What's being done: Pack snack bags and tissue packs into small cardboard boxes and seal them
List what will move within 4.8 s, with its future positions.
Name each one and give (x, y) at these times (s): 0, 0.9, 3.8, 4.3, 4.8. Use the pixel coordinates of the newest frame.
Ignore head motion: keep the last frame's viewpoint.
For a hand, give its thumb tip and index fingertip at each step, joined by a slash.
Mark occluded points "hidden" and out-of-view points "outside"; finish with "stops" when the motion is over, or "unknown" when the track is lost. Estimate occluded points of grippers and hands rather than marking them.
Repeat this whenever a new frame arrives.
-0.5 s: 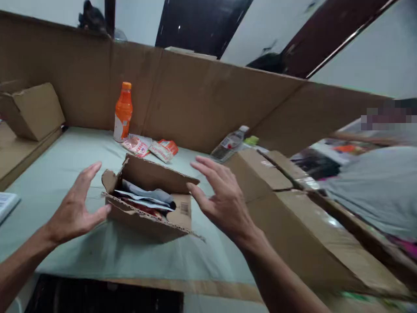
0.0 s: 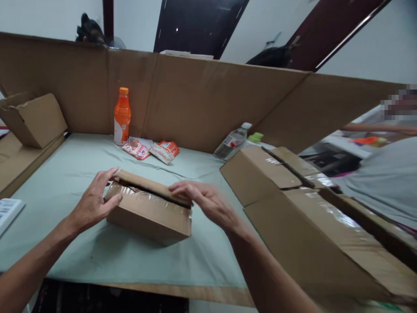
small cardboard box with clear tape: (150, 207) (208, 188) (235, 170) stops
small cardboard box with notched flaps: (35, 120) (35, 120) (141, 193) (138, 192) (135, 188)
orange and white nut snack bag: (165, 151) (165, 151) (164, 148) (182, 174) (244, 262)
left hand: (117, 193)/(118, 168) (128, 197)/(127, 183) (109, 207)/(104, 172) (106, 205)/(105, 172) (119, 241)/(111, 198)
right hand: (181, 187)/(170, 194) (225, 202)/(226, 183) (156, 159)/(159, 154) unknown

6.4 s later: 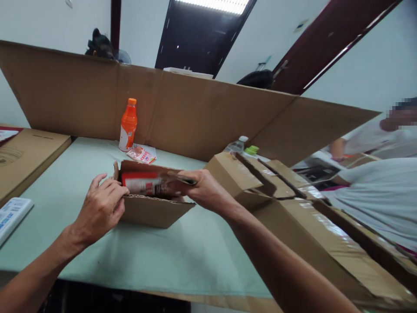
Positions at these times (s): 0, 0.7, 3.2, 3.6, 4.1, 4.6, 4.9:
small cardboard box with notched flaps: (152, 197) (151, 198) (150, 203) (153, 198) (156, 206) (157, 206) (159, 199)
orange and white nut snack bag: (156, 184) (144, 199) hidden hidden (160, 199) stops
pink snack bag: (141, 156) (141, 156) (164, 185) (159, 191) (154, 197) stops
white snack bag with brown squares: (150, 150) (150, 150) (150, 150) (150, 150) (150, 150) (145, 149) (172, 151)
left hand: (121, 198)/(130, 198) (121, 206)/(125, 210) (139, 216)/(142, 224) (133, 214)/(138, 210) (136, 229)/(146, 212) (139, 224)/(151, 210) (140, 220)/(154, 189)
right hand: (168, 185)/(178, 193) (158, 204)/(148, 203) (184, 187)/(168, 186) (146, 203)/(144, 206) (163, 154)/(159, 150) (147, 156)/(148, 155) (175, 161)/(171, 162)

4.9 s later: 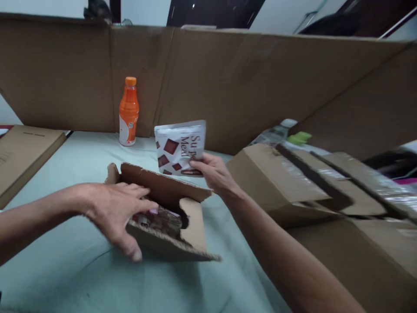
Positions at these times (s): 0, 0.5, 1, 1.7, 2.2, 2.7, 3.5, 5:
small cardboard box with notched flaps: (163, 216) (159, 217) (156, 218) (153, 217) (153, 219) (149, 217) (196, 254) (334, 265)
pink snack bag: (154, 211) (150, 216) (147, 221) hidden hidden hidden hidden hidden
white snack bag with brown squares: (180, 149) (160, 221) (131, 208) (145, 211) hidden hidden hidden hidden
right hand: (185, 161)/(180, 161) (216, 224)/(194, 238) (152, 210)/(146, 212) (189, 221)/(180, 212) (211, 212)/(207, 190) (183, 251)/(172, 221) outside/(243, 274) (179, 234)/(178, 218)

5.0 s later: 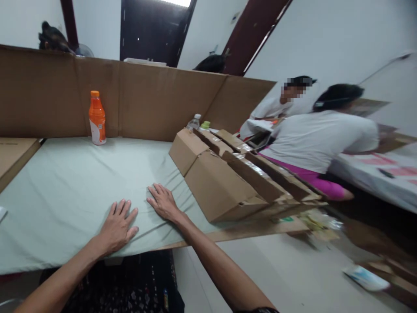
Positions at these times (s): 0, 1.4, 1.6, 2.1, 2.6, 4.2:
small cardboard box with notched flaps: (222, 185) (222, 185) (222, 185) (223, 189) (222, 190) (119, 174)
left hand: (136, 228)/(137, 211) (132, 229)/(134, 213) (133, 230)/(135, 214) (134, 234)/(138, 217) (135, 238)/(137, 219) (109, 193)/(91, 165)
right hand: (149, 200)/(148, 190) (225, 185)/(225, 182) (231, 183)/(239, 172) (234, 192)/(230, 186) (230, 196)/(230, 187) (139, 187)/(137, 162)

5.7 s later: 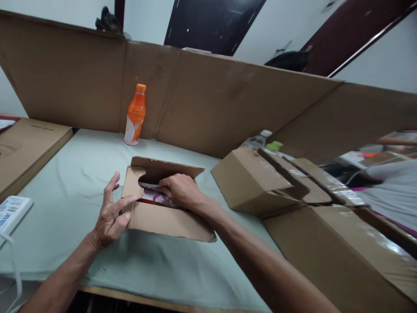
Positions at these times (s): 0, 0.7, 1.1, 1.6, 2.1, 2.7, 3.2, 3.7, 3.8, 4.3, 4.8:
orange and white nut snack bag: hidden (169, 201) (169, 201) (169, 201) (156, 194) (174, 184) (214, 183) (249, 182) (221, 152) (164, 157) (164, 157)
white snack bag with brown squares: (150, 186) (263, 191) (226, 236) (226, 236) (226, 236) (226, 236) (226, 236) (226, 236) (226, 236) (216, 242) (185, 148)
left hand: (125, 211)/(138, 198) (124, 209)/(134, 199) (126, 211)/(135, 189) (126, 214)/(127, 187) (125, 212)/(126, 186) (127, 212)/(126, 183) (126, 207)/(127, 181) (124, 208)/(125, 182) (125, 209)/(125, 182) (127, 212)/(127, 185) (128, 215)/(129, 185)
right hand: (163, 188)/(160, 192) (292, 199)/(287, 207) (239, 205)/(227, 199) (168, 201)/(160, 201) (178, 193)/(170, 194) (202, 182)/(193, 181) unknown

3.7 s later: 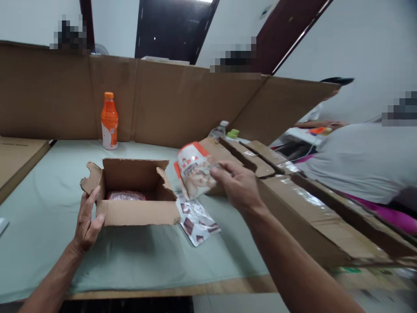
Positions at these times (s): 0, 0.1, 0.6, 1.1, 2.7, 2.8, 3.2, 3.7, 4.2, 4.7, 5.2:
small cardboard box with notched flaps: (136, 194) (135, 194) (130, 191) (130, 190) (136, 193) (138, 193) (138, 193) (65, 159) (13, 134) (52, 135) (52, 135)
orange and white nut snack bag: (197, 170) (177, 149) (136, 160) stops
white snack bag with brown squares: (197, 222) (197, 222) (191, 229) (149, 149) (130, 151) stops
left hand: (100, 212)/(98, 187) (101, 212)/(98, 187) (104, 215)/(100, 190) (105, 217)/(101, 190) (110, 210)/(111, 184) (109, 207)/(109, 181) (108, 208)/(98, 168) unknown
right hand: (207, 169)/(206, 168) (193, 152)/(191, 153) (191, 215)/(194, 207) (157, 145)/(157, 147) (165, 181)/(163, 170) (162, 183)/(160, 169) (163, 181)/(158, 173) (128, 201)/(128, 196) (132, 204)/(129, 201) (139, 192)/(135, 185) (219, 155)/(219, 150)

